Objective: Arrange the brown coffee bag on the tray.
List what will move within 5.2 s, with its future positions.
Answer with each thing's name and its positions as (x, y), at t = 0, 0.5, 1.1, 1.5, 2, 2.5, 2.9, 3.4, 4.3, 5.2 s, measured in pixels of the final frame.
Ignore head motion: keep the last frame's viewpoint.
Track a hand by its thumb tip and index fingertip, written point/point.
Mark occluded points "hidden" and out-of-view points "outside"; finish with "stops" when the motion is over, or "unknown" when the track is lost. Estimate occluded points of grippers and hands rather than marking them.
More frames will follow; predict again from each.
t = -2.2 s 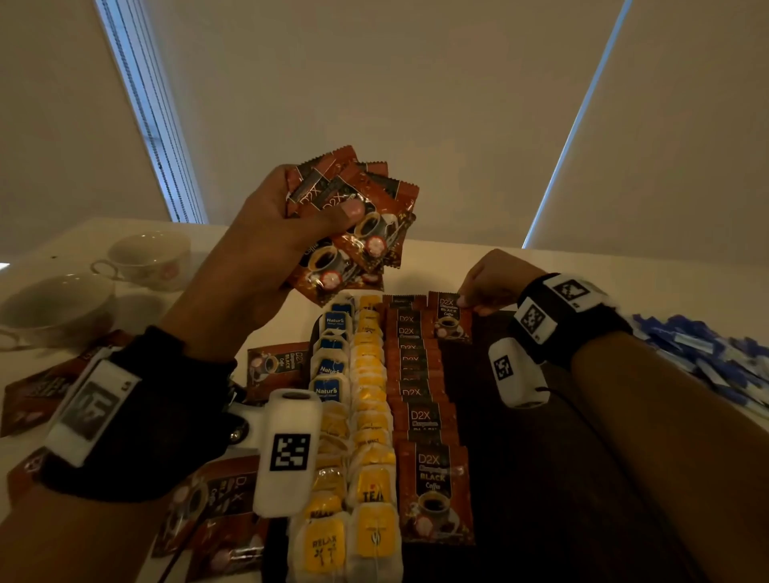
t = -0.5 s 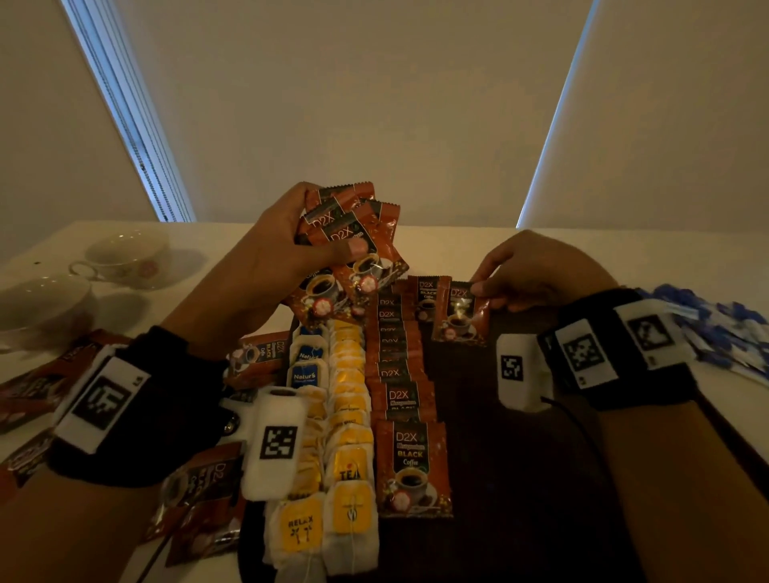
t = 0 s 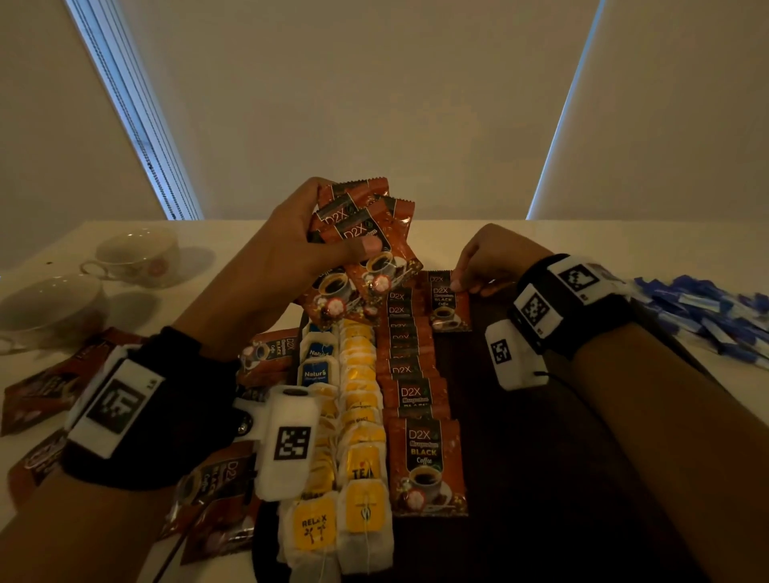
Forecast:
bunch of brown coffee sachets: (359, 249) (365, 254) (374, 263) (377, 261) (360, 255) (364, 252) (364, 255) (370, 263) (394, 291) (365, 258)
brown coffee sachet: hidden hidden hidden (422, 238) (450, 259) (462, 317) (451, 316) (450, 317) (457, 317) hidden
brown coffee sachet: hidden hidden hidden hidden hidden hidden hidden hidden (428, 243) (468, 336)
left hand: (381, 237)/(365, 200) (386, 244)/(372, 207) (397, 258)/(381, 219) (398, 253)/(382, 217) (383, 242)/(365, 211) (383, 240)/(367, 206) (385, 243)/(367, 209) (392, 252)/(375, 217) (416, 289)/(401, 252) (385, 246)/(372, 227)
right hand: (453, 286)/(457, 281) (447, 291)/(459, 280) (417, 224)/(418, 229) (418, 236)/(418, 235) (472, 249)/(469, 245) (485, 308)/(486, 305) (469, 309)/(472, 306) (458, 295)/(473, 296) (428, 250)/(433, 258) (483, 320)/(490, 321)

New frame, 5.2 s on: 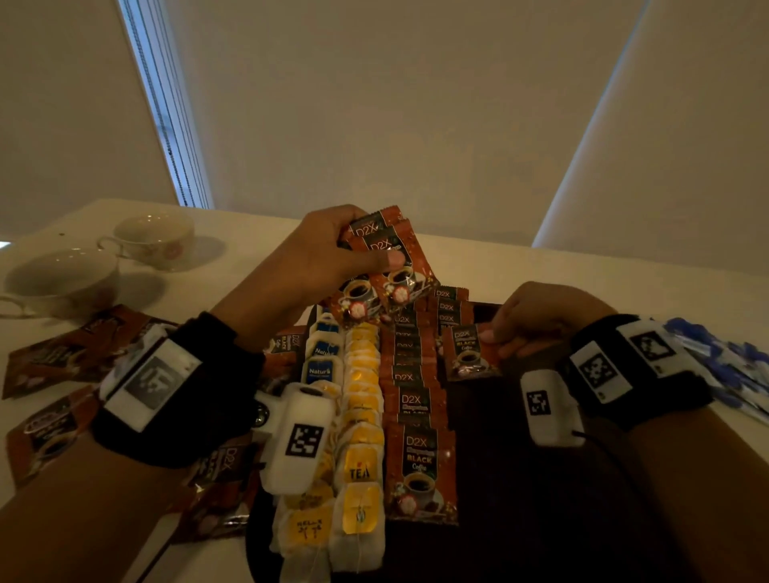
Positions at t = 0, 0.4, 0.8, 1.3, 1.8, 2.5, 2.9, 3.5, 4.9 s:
bunch of brown coffee sachets: (383, 264) (387, 268) (388, 278) (377, 267) (382, 265) (384, 268) (395, 288) (374, 280) (379, 326)
brown coffee sachet: (469, 351) (454, 342) (449, 346) (449, 346) hidden hidden hidden hidden hidden
brown coffee sachet: hidden hidden (406, 277) (444, 261) (460, 352) (453, 363) (453, 363) (453, 363) hidden
brown coffee sachet: hidden hidden hidden (392, 234) (391, 239) (396, 244) (417, 260) (468, 329) (447, 386)
left hand: (405, 255)/(394, 236) (407, 255)/(397, 235) (417, 271)/(406, 248) (413, 264)/(405, 238) (408, 257)/(398, 230) (411, 263)/(403, 235) (428, 286)/(426, 256) (412, 262)/(411, 233) (436, 333)/(442, 271)
right hand: (486, 338)/(492, 339) (463, 338)/(473, 338) (423, 247)/(423, 252) (470, 253)/(476, 245) (489, 341)/(492, 336) (478, 333)/(481, 335) (448, 250)/(445, 232) (496, 318)/(494, 315) (421, 305)/(413, 278)

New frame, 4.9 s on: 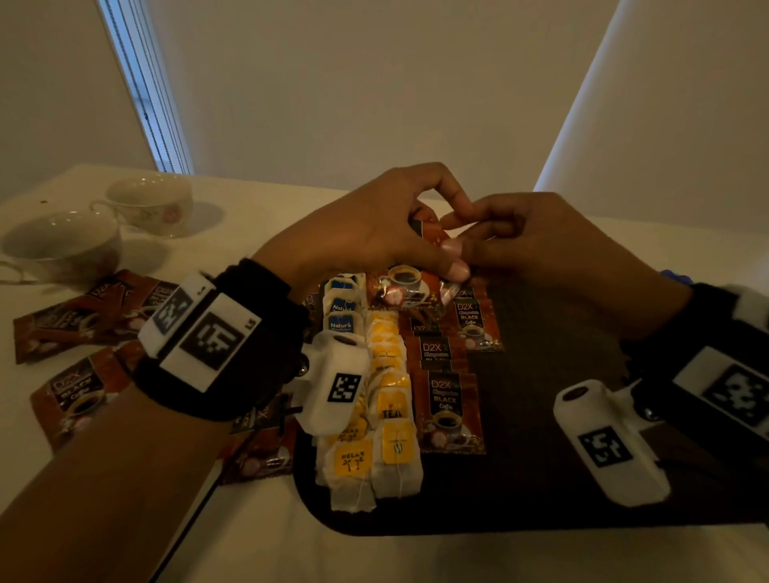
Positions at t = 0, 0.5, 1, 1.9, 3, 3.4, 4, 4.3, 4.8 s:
bunch of brown coffee sachets: (411, 272) (397, 267) (389, 240) (393, 244) (402, 259) hidden hidden hidden hidden
brown coffee sachet: hidden (460, 264) (503, 347) (481, 333) (485, 338) (485, 338) hidden hidden hidden
brown coffee sachet: hidden hidden hidden hidden (448, 257) (491, 284) (492, 351) (486, 348) (493, 352)
brown coffee sachet: hidden hidden hidden hidden hidden (419, 241) (430, 250) (429, 249) (434, 266)
left hand: (470, 273)/(470, 216) (459, 269)/(458, 245) (439, 226)/(438, 204) (442, 231)/(441, 209) (445, 245)/(446, 220) (431, 225)/(445, 198) (439, 232)/(452, 208) (440, 234)/(451, 208) (446, 250)/(458, 221)
right hand: (451, 250)/(440, 225) (480, 251)/(481, 254) (530, 336)/(527, 335) (498, 307)/(513, 312) (472, 258)/(466, 266) (519, 301)/(509, 299) (517, 348)/(518, 355) (507, 344)/(511, 350) (492, 242)/(488, 256)

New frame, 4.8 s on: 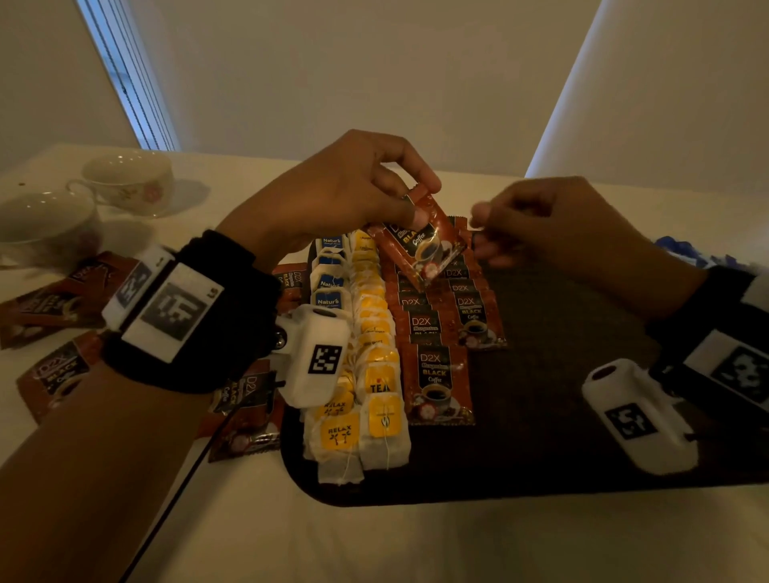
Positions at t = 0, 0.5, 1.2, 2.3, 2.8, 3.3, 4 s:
brown coffee sachet: (421, 238) (443, 277) (490, 338) (481, 334) stops
left hand: (428, 220)/(441, 189) (458, 237)/(468, 203) (454, 191)/(452, 158) unknown
right hand: (477, 211)/(475, 226) (472, 267)/(469, 260) (516, 333)/(511, 336) unknown

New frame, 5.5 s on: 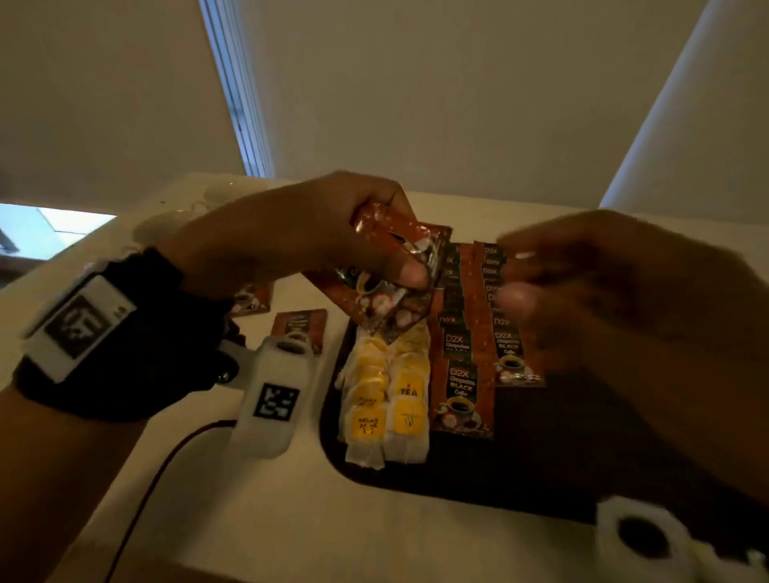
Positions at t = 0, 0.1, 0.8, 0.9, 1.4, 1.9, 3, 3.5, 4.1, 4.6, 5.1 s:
small bunch of brown coffee sachets: hidden hidden (409, 228) (409, 226) (403, 228) (392, 200) (392, 209) (406, 242) (401, 246) (385, 227) (385, 228)
brown coffee sachet: hidden hidden (432, 205) (434, 199) (454, 159) (553, 385) (518, 363) (502, 349) (502, 349) (502, 349) hidden
brown coffee sachet: hidden hidden hidden hidden hidden (402, 180) (402, 193) (424, 235) (456, 229) (549, 361) (529, 387)

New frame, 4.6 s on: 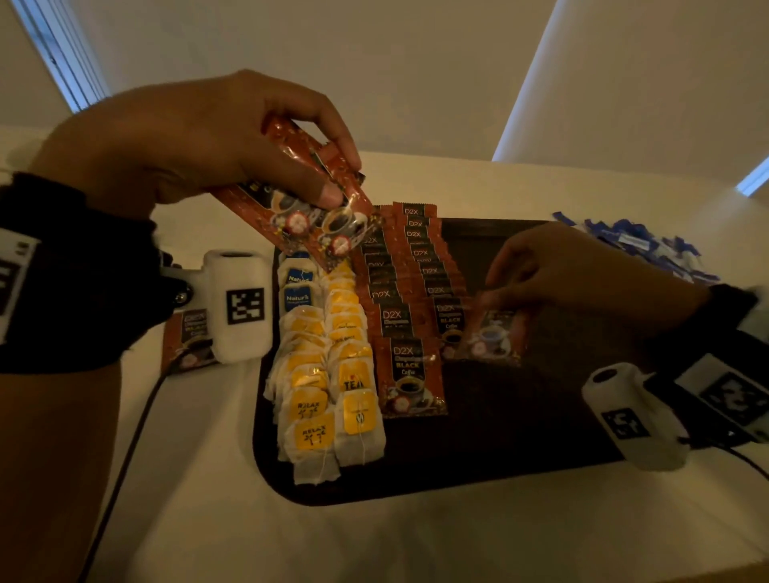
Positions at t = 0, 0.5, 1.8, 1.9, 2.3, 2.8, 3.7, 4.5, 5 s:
small bunch of brown coffee sachets: (300, 198) (301, 199) (321, 211) (319, 208) (299, 212) (308, 195) (310, 204) (362, 216) (379, 230)
brown coffee sachet: (495, 329) (475, 357) (459, 344) (459, 344) (459, 344) hidden hidden hidden hidden
brown coffee sachet: (338, 210) (335, 211) (361, 232) (367, 227) (386, 242) (480, 337) (466, 366) stops
left hand: (343, 198)/(365, 163) (337, 203)/(362, 167) (368, 221)/(390, 181) (367, 225)/(393, 184) (364, 211)/(375, 202) (390, 201)/(377, 183) (384, 220)/(371, 190) (434, 221)/(424, 213) (404, 236)/(416, 225)
right hand: (479, 300)/(481, 285) (470, 326)/(463, 316) (366, 225)/(379, 215) (379, 227)/(386, 205) (427, 240)/(424, 236) (519, 336)/(515, 335) (496, 359)/(494, 364) (352, 251)/(404, 209) (399, 246)/(409, 192)

